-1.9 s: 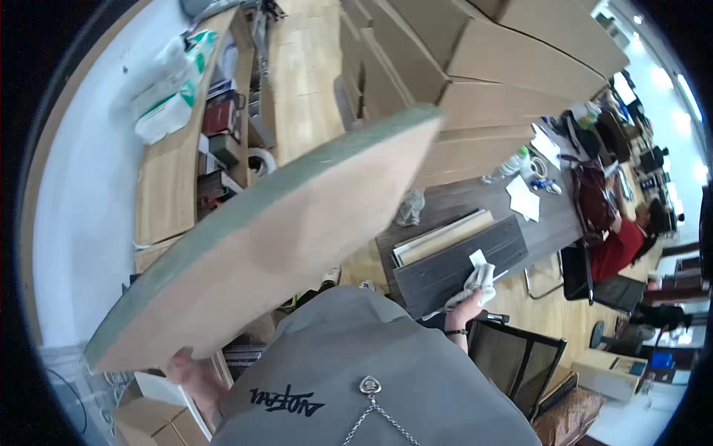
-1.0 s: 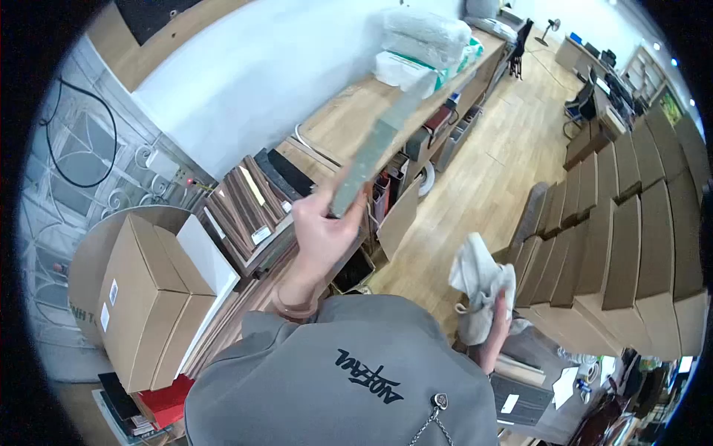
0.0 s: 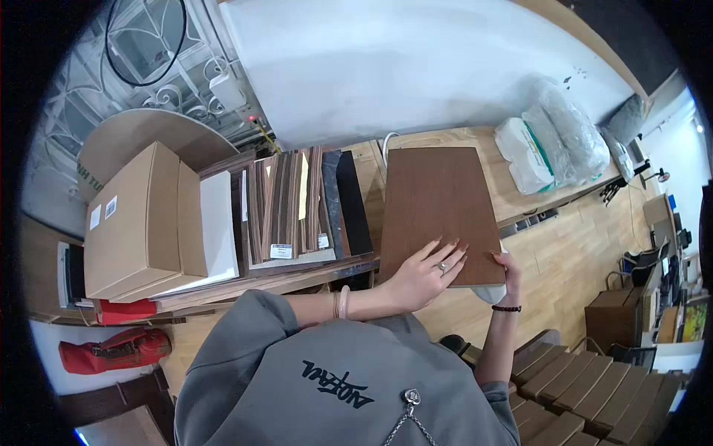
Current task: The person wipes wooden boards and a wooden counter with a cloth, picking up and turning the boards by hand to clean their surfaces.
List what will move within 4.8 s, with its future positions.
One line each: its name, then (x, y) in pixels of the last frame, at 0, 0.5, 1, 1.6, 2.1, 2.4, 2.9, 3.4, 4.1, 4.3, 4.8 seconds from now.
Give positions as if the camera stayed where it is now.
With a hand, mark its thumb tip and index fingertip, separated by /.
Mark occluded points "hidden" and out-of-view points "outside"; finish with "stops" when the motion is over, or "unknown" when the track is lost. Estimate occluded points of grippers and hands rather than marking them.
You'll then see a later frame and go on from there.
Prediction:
brown wooden board: (439, 212) (446, 195) (438, 190) (400, 195) (397, 196) (396, 195) (392, 196) (391, 196) (420, 193) (435, 196) (450, 196)
white cloth: (489, 293) (505, 244) (495, 249) (462, 230) (466, 224) (497, 209) (412, 148) (425, 186) (435, 293) (473, 282) (495, 277)
left hand: (439, 285)/(463, 259) (468, 272)/(481, 242) (448, 274)/(465, 244) (412, 270)/(424, 237) (402, 268)/(417, 241) (403, 269)/(416, 241) (393, 280)/(402, 257) (390, 298)/(399, 275) (430, 298)/(424, 285) (438, 294)/(436, 276) (437, 237)/(417, 198)
right hand: (498, 255)/(485, 241) (504, 232)/(497, 220) (494, 237)/(486, 219) (455, 229)/(450, 207) (460, 220)/(460, 200) (495, 216)/(509, 194) (414, 153)/(410, 132) (438, 211)/(427, 197) (442, 264)/(438, 265) (485, 256)/(480, 255) (490, 259)/(507, 241)

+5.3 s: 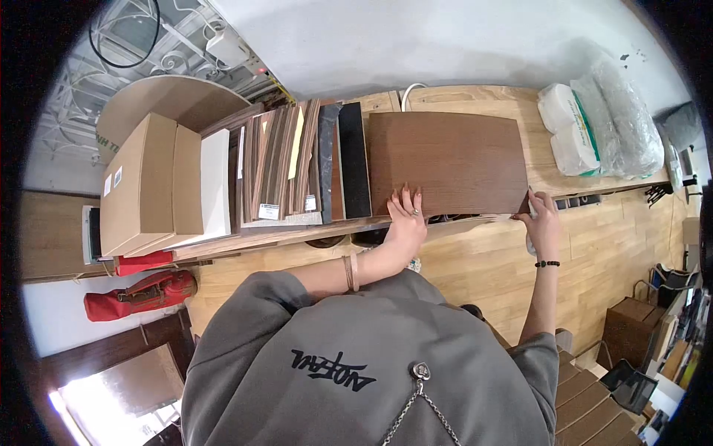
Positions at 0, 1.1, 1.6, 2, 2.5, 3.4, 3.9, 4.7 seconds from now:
white cloth: (531, 229) (474, 150) (413, 143) (445, 158) (405, 307) (372, 430) (370, 445) outside
left hand: (415, 222)/(414, 191) (409, 226)/(399, 195) (409, 226)/(401, 196) (407, 230)/(408, 204) (409, 218)/(409, 204) (359, 412)/(358, 400) (361, 413)/(358, 401) (363, 429)/(370, 428)
right hand: (522, 217)/(530, 189) (446, 172)/(452, 150) (429, 166)/(418, 144) (437, 195)/(429, 174) (428, 318)/(443, 302) (347, 427)/(365, 434) outside outside

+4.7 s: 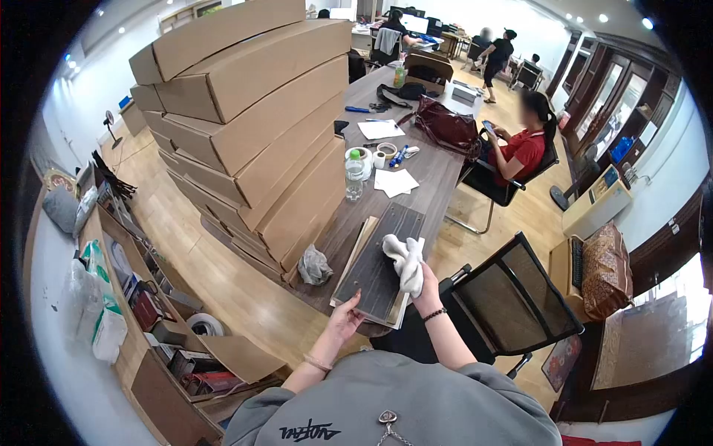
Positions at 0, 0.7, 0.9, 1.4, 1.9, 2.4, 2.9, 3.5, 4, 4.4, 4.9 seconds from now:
white cloth: (405, 262) (435, 231) (371, 224) (405, 218) (309, 313) (362, 251) (375, 238) (351, 269) (422, 282) (436, 315) (398, 325)
long plank with dark and pale faces: (381, 262) (341, 290) (311, 304) (308, 325) (324, 321) (313, 311) (314, 308) (304, 315) (319, 317) (382, 324) (363, 299)
left hand: (357, 297)/(357, 290) (312, 346)/(312, 323) (304, 358)/(295, 324) (285, 363)/(285, 343) (282, 359)/(281, 338) (280, 351)/(282, 335) (281, 346)/(282, 333) (283, 326)/(287, 323) (287, 314)/(289, 307) (377, 355)/(404, 329) (287, 339)/(296, 314)
right hand: (422, 262)/(416, 256) (447, 238)/(450, 215) (396, 256)/(378, 235) (416, 229)/(408, 204) (343, 335)/(311, 326) (388, 268)/(367, 259) (393, 253)/(375, 241) (373, 289)/(354, 271) (428, 278)/(424, 273) (423, 283)/(410, 280) (398, 290)/(394, 274)

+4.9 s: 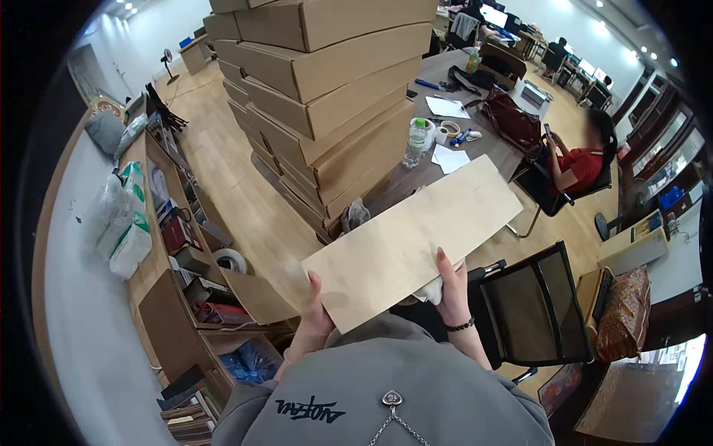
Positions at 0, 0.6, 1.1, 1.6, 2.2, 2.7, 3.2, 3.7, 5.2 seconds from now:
white cloth: (430, 292) (305, 277) (267, 305) (308, 295) (229, 248) (190, 289) (196, 293) (171, 267) (148, 311)
long plank with dark and pale faces: (414, 243) (389, 234) (308, 298) (247, 327) (206, 242) (183, 299) (182, 321) stops
left hand: (318, 277)/(331, 258) (295, 308)/(304, 251) (238, 376)/(236, 305) (227, 416)/(202, 372) (199, 345)/(210, 333) (189, 345)/(195, 337) (190, 343)/(175, 343) (195, 341)/(181, 341) (194, 334)/(178, 331)
right hand: (441, 255)/(439, 241) (356, 307)/(327, 293) (329, 307)/(291, 304) (294, 266)/(284, 276) (201, 231)/(204, 227) (165, 284)/(167, 284) (176, 299)/(182, 298) (159, 273)/(163, 272) (152, 294)/(152, 299)

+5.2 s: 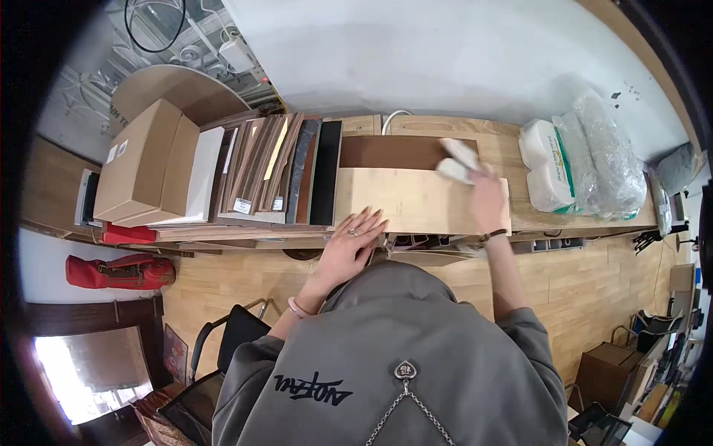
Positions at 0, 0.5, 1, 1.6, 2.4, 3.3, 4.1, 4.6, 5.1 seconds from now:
white cloth: (459, 162) (462, 151) (496, 151) (529, 234) (505, 236) (507, 221) (508, 217) (508, 215) (512, 213)
left hand: (371, 245)/(388, 223) (370, 245)/(388, 223) (371, 246)/(388, 224) (369, 244)/(389, 222) (369, 249)/(391, 221) (399, 234)/(413, 203) (404, 229)/(414, 197) (399, 228)/(411, 197) (398, 226)/(412, 198)
right hand: (475, 183)/(471, 176) (477, 163)/(474, 164) (496, 162)/(486, 153) (545, 228)/(544, 222) (505, 220)/(512, 219) (482, 235)/(513, 205) (487, 221)/(514, 198) (489, 225)/(513, 201) (488, 224)/(513, 204)

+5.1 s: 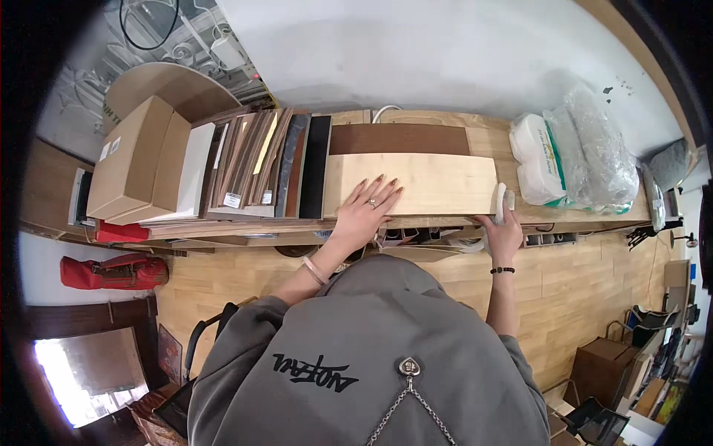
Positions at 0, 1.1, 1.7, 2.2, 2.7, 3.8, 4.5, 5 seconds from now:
light oak board: hidden outside (313, 438) (308, 439) (310, 438) outside outside (320, 292)
left hand: (387, 219)/(401, 191) (417, 217)/(401, 202) (422, 224)/(414, 195) (423, 227)/(416, 197) unknown
right hand: (478, 217)/(503, 197) (416, 338)/(422, 333) (307, 440)/(296, 436) (300, 440)/(286, 436) outside outside outside (405, 359)/(423, 343)

